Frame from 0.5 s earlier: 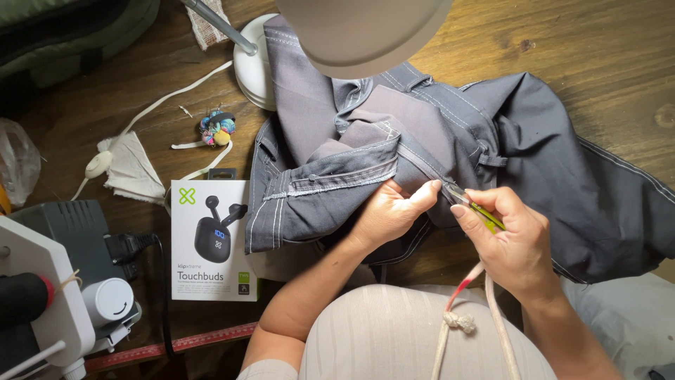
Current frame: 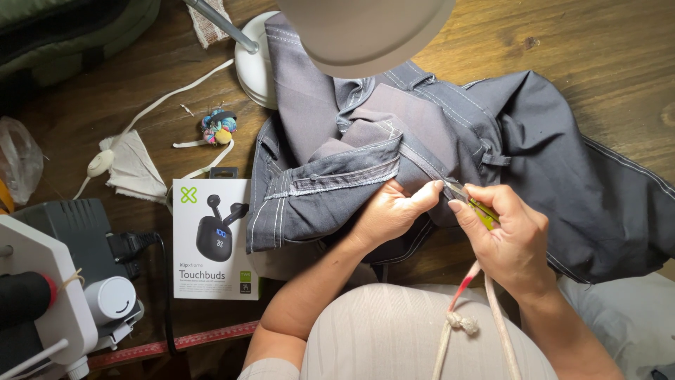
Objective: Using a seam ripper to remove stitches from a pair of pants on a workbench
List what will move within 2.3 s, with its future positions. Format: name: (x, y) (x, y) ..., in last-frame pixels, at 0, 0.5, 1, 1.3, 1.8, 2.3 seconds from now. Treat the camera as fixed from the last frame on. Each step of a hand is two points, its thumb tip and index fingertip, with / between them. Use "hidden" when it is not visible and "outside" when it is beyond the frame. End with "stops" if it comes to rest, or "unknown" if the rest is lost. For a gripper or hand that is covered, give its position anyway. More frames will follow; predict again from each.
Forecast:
left hand: (442, 179)/(449, 169) (444, 180)/(451, 170) (441, 186)/(449, 188) (443, 187)/(451, 189) (446, 188)/(454, 194) (447, 190)/(452, 197)

